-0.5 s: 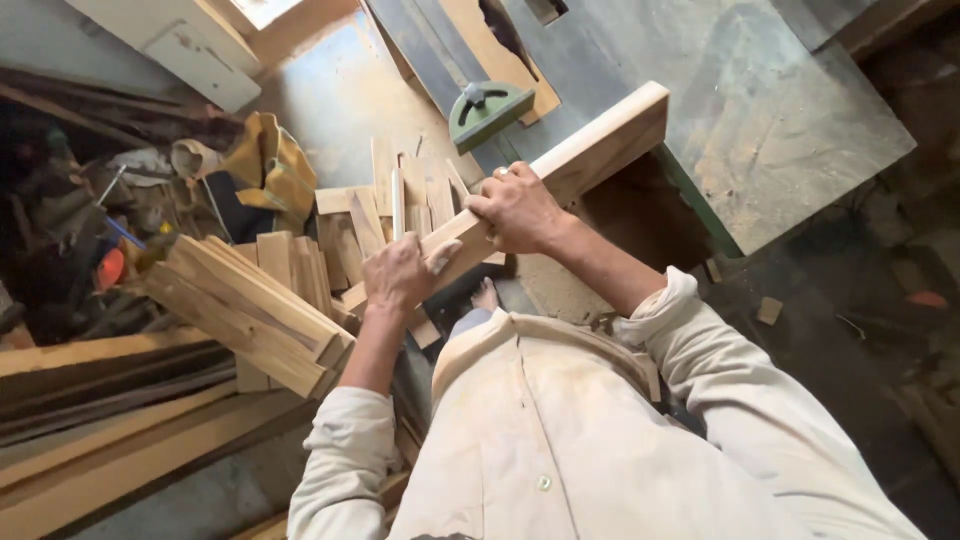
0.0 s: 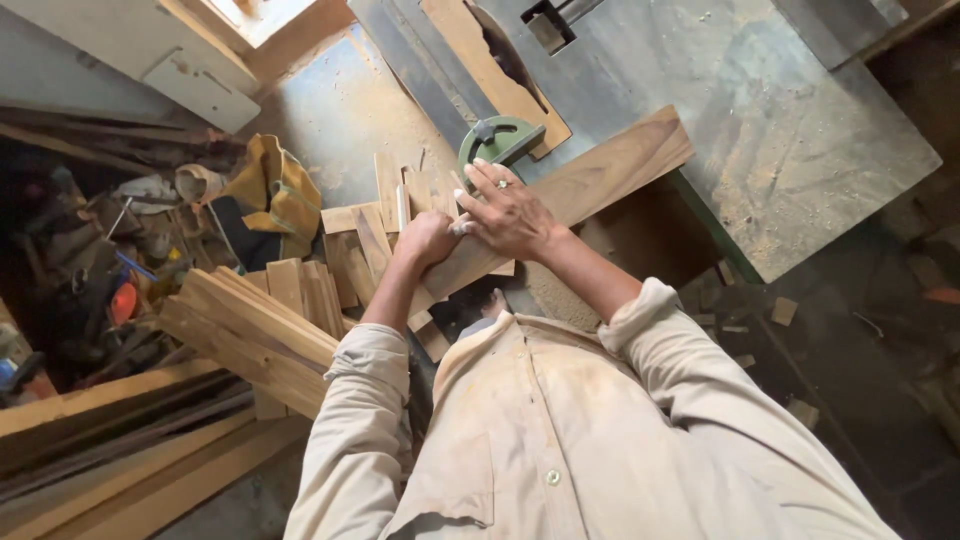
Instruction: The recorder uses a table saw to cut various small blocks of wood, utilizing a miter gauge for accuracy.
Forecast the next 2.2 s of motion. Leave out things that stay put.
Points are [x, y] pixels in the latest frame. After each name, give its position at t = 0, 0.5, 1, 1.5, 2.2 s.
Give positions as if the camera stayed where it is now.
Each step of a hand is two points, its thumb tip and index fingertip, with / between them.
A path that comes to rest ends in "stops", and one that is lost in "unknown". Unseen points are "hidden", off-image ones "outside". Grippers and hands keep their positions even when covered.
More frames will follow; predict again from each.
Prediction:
wide wooden board: [549, 207] [539, 178] [538, 158] [547, 147] [544, 146]
green miter gauge: [498, 144] [479, 147] [468, 153] [469, 141] [467, 138]
left hand: [464, 226]/[450, 234] [456, 211]/[428, 222] [457, 205]/[433, 211] [460, 191]/[430, 205] [459, 186]/[431, 200]
right hand: [463, 227]/[459, 190] [452, 223]/[448, 184] [451, 202]/[448, 167] [458, 190]/[447, 159] [460, 182]/[446, 157]

